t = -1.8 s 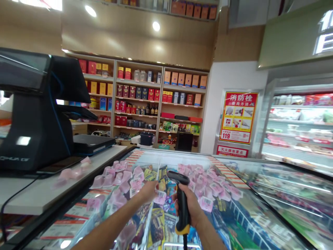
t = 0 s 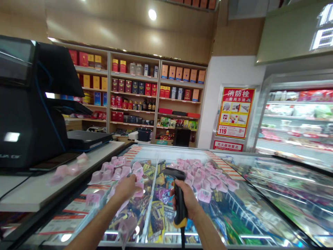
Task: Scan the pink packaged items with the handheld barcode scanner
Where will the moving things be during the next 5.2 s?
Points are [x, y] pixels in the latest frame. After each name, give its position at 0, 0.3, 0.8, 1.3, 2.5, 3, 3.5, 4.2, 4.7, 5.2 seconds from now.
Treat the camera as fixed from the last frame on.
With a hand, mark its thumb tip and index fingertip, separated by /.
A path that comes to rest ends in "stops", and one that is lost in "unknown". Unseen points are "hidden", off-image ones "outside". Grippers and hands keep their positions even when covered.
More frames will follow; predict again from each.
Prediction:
black and yellow barcode scanner: [178, 193] [182, 191] [179, 191] [183, 191] [174, 197] [180, 193] [180, 191] [169, 197] [180, 192] [186, 189]
pink jelly cup: [138, 186] [149, 179] [159, 168] [170, 178] hidden hidden hidden hidden hidden hidden
pink jelly cup: hidden hidden hidden hidden [152, 174] [155, 174] [165, 174] hidden hidden hidden
pink jelly cup: hidden hidden hidden hidden hidden hidden [133, 181] [148, 172] [152, 175] [172, 178]
left hand: [139, 188]/[136, 184] [147, 174]/[145, 178] [158, 168]/[158, 169] [165, 174]/[164, 175] [154, 173]/[154, 172] [156, 171]/[155, 171] unknown
right hand: [177, 179]/[172, 185] [180, 177]/[175, 182] [178, 178]/[174, 184] [181, 177]/[177, 183] [172, 183]/[167, 189] [178, 180]/[174, 186] [177, 179]/[175, 184] [167, 183]/[161, 189] [178, 178]/[174, 184] [184, 177]/[180, 182]

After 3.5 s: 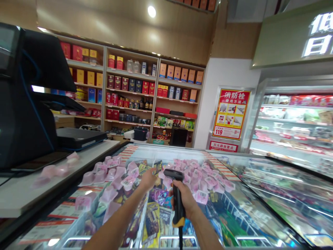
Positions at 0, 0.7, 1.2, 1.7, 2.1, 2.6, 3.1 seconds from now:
black and yellow barcode scanner: [177, 193] [166, 200] [177, 194] [183, 191] [171, 194] [163, 201] [178, 193]
pink jelly cup: [128, 183] [144, 173] [148, 177] [169, 180] hidden hidden hidden
pink jelly cup: hidden hidden [133, 173] [133, 173] [134, 174] [142, 173] [151, 175]
right hand: [175, 180]/[172, 186] [164, 185]/[158, 191] [175, 180]/[172, 186] [182, 178]/[178, 184] [170, 181]/[166, 187] [160, 186]/[156, 193] [176, 179]/[173, 185]

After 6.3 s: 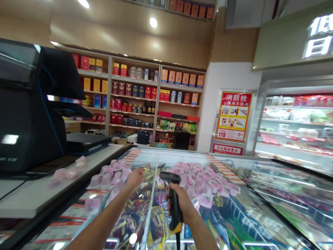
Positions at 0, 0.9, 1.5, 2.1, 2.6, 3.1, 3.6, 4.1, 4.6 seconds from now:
black and yellow barcode scanner: [173, 197] [166, 201] [178, 195] [182, 195] [159, 206] [159, 208] [171, 199] [176, 194] [161, 194]
pink jelly cup: hidden [137, 175] [151, 180] [170, 182] hidden hidden hidden hidden hidden
pink jelly cup: hidden hidden [115, 197] [115, 197] [114, 198] [129, 179] [144, 182] [160, 181] hidden
right hand: [172, 184]/[167, 190] [165, 185]/[159, 192] [177, 182]/[172, 188] [182, 181]/[178, 187] [158, 190]/[154, 198] [158, 192]/[152, 199] [170, 184]/[165, 191] [174, 180]/[171, 187] [159, 181]/[157, 187]

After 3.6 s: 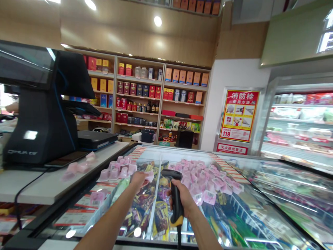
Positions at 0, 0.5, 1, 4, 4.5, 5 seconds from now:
black and yellow barcode scanner: [175, 193] [179, 188] [166, 188] [162, 193] [178, 182] [169, 180]
pink jelly cup: [149, 176] [165, 176] hidden hidden hidden hidden
pink jelly cup: hidden hidden hidden [140, 173] [149, 172] [160, 171]
right hand: [174, 179]/[169, 185] [178, 176]/[175, 182] [164, 175]/[162, 181] [159, 180]/[157, 186] [177, 170]/[174, 175] [168, 169]/[165, 175]

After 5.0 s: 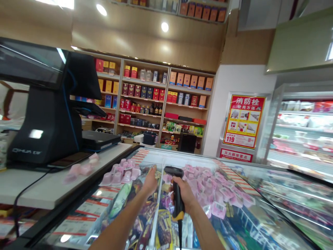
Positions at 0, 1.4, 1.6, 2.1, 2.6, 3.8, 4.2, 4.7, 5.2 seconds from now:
black and yellow barcode scanner: [176, 189] [180, 191] [187, 188] [190, 188] [174, 189] [180, 191] [182, 190] [166, 193] [160, 201]
pink jelly cup: hidden [154, 178] [162, 179] [176, 186] hidden hidden hidden hidden hidden
pink jelly cup: hidden hidden hidden hidden hidden hidden [118, 179] [114, 173] [126, 174]
right hand: [175, 176]/[172, 182] [179, 177]/[175, 183] [185, 176]/[182, 181] [189, 176]/[186, 182] [172, 176]/[169, 182] [178, 177]/[175, 183] [180, 178]/[176, 183] [164, 180]/[161, 186] [158, 188]/[155, 193]

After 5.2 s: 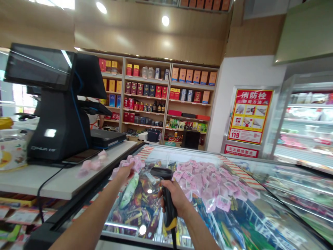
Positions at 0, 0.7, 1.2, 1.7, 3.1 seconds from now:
black and yellow barcode scanner: [166, 193] [183, 184] [188, 184] [170, 188] [187, 184]
pink jelly cup: [133, 169] [155, 176] [174, 175] hidden hidden
pink jelly cup: [117, 174] [117, 174] [117, 174] [116, 172] [161, 177]
left hand: [135, 164]/[134, 165] [152, 168]/[150, 168] [172, 169]/[170, 168] [120, 173]/[120, 168] [160, 173]/[158, 171]
right hand: [163, 181]/[161, 186] [181, 172]/[178, 177] [187, 172]/[183, 177] [168, 175]/[165, 181] [185, 172]/[182, 177]

